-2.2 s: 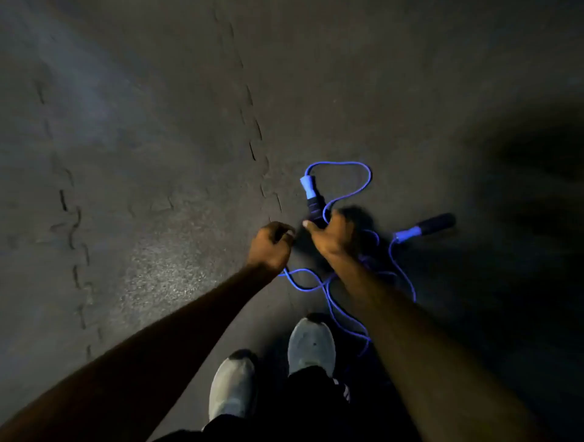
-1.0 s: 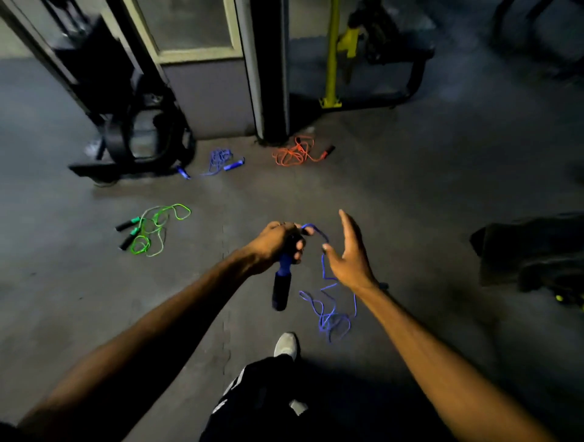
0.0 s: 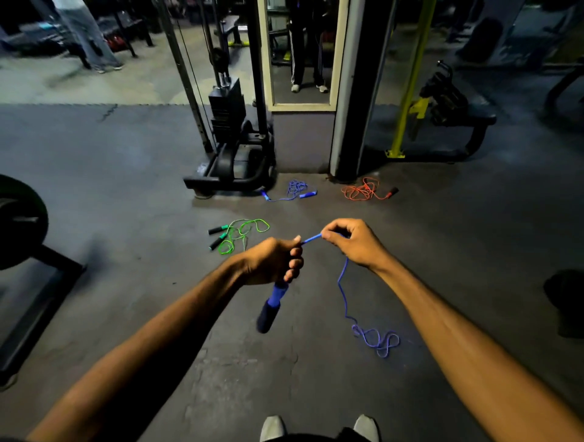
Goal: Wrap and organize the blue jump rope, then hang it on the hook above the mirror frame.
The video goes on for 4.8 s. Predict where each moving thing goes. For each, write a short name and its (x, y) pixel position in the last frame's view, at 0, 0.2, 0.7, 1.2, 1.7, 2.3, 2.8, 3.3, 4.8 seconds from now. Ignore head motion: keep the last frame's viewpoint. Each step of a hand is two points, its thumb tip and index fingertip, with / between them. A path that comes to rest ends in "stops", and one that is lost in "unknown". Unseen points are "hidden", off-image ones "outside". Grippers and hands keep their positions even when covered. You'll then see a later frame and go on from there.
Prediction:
blue jump rope with black grips: (312, 239) (287, 236) (291, 244) (266, 238) (272, 225) (278, 235) (279, 211) (278, 206) (305, 227)
left hand: (301, 240)/(294, 254) (268, 233)/(278, 237) (285, 252)/(295, 250) (267, 209)/(274, 208) (257, 193)/(287, 211) (267, 192)/(287, 212) (241, 175)/(300, 194) (229, 175)/(297, 191) (293, 186)/(315, 233)
right hand: (323, 235)/(322, 238) (296, 242)/(296, 255) (296, 251)/(293, 251) (283, 267)/(288, 271) (299, 266)/(301, 270) (291, 250)/(293, 255) (303, 253)/(304, 260) (305, 239)/(307, 252) (306, 215)/(303, 217)

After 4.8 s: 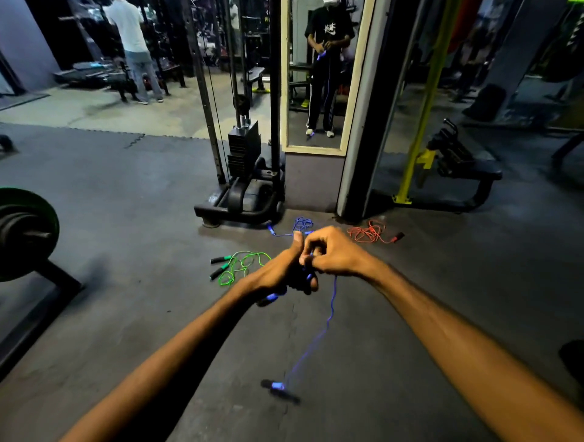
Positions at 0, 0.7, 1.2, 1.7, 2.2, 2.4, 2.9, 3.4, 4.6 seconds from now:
blue jump rope with black grips: (306, 272) (281, 243) (289, 244) (303, 257) (307, 271) (322, 283) (308, 247) (296, 241) (307, 230)
left hand: (297, 230)/(315, 278) (266, 210)/(300, 243) (242, 209)/(307, 229) (272, 202)/(328, 256) (292, 215)/(331, 272) (312, 224)/(345, 290) (280, 211)/(326, 244) (252, 204)/(318, 231) (313, 239)/(321, 246)
right hand: (308, 259)/(305, 261) (298, 282)/(296, 286) (313, 289)/(310, 297) (322, 240)/(326, 252) (340, 220)/(332, 229) (330, 217)/(323, 223) (315, 299)/(323, 305) (333, 262)/(330, 279) (316, 224)/(301, 235)

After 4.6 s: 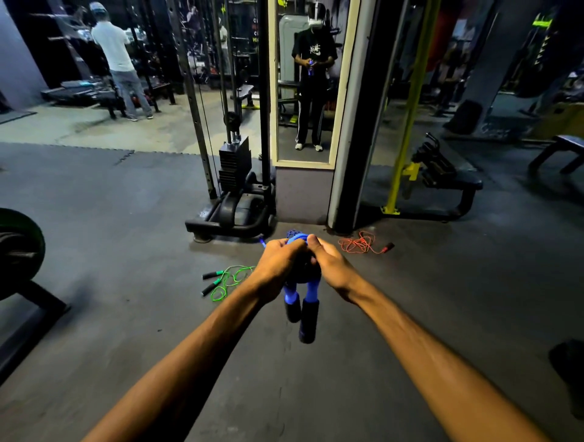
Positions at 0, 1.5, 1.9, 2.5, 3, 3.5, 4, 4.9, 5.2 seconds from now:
blue jump rope with black grips: (299, 242) (323, 159) (328, 109) (345, 25) outside outside outside outside outside
left hand: (305, 251)/(313, 258) (318, 155)/(321, 152) (323, 105)/(325, 103) (341, 21)/(342, 19) outside outside outside outside outside
right hand: (308, 237)/(293, 247) (329, 151)/(327, 159) (335, 104)/(331, 105) (351, 20)/(347, 25) outside outside outside outside outside

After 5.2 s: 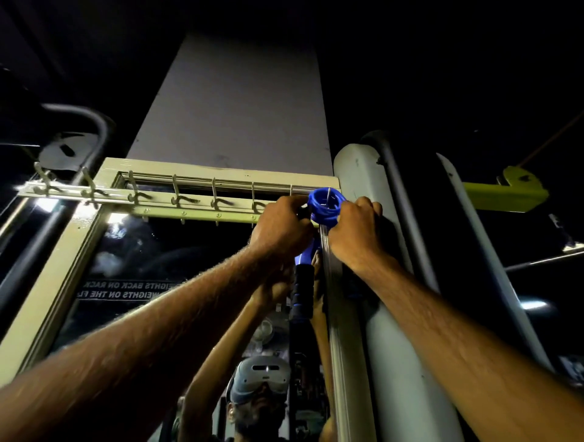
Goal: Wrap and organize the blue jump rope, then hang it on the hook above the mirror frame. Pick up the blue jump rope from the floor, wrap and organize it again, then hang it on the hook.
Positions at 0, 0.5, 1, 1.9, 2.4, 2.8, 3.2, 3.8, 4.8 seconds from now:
left hand: (306, 217)/(315, 196) (285, 270)/(292, 290) (318, 253)/(316, 267) (327, 273)/(328, 276) unknown
right hand: (340, 224)/(341, 208) (362, 260)/(364, 255) (388, 265)/(391, 268) (388, 231)/(390, 236) unknown

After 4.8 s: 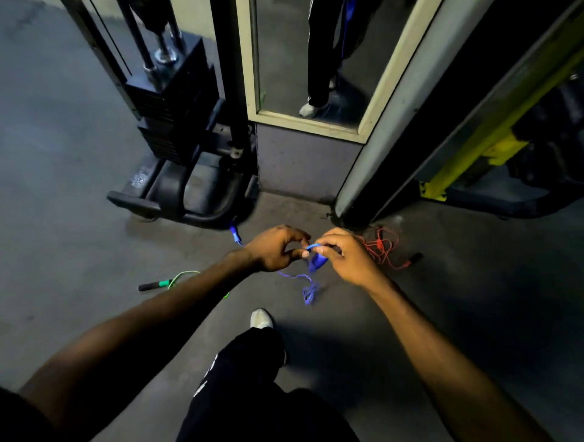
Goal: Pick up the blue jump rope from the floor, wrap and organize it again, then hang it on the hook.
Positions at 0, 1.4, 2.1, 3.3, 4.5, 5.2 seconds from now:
blue jump rope with blue handles: (312, 264) outside outside outside outside outside
left hand: (309, 254)/(309, 248) outside outside outside outside outside
right hand: (318, 249)/(314, 250) outside outside outside outside outside

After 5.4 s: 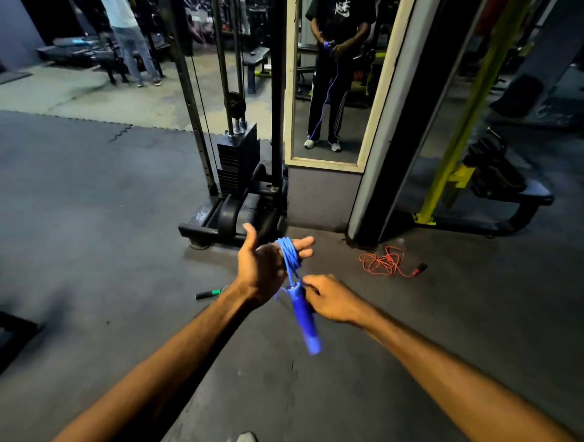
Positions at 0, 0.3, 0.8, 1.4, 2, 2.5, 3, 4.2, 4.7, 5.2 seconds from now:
blue jump rope with blue handles: (289, 257) (298, 278) (290, 253) (292, 246) (306, 263) (298, 282) (287, 250) (298, 258) (296, 275) (277, 244)
left hand: (259, 224)/(310, 251) (300, 239)/(307, 290) (251, 216)/(310, 244) (259, 207)/(316, 251) (283, 209)/(319, 267) (295, 239)/(313, 281) (294, 245)/(292, 246) (297, 232)/(292, 244) (294, 241)/(296, 275) (286, 222)/(293, 245)
right hand: (306, 291)/(310, 299) (311, 282)/(312, 280) (302, 284)/(304, 295) (311, 243)/(312, 250) (308, 240)/(313, 248) (305, 266)/(301, 266) (311, 248)/(303, 268) (304, 235)/(299, 241) (300, 267)/(302, 265) (299, 288)/(292, 290)

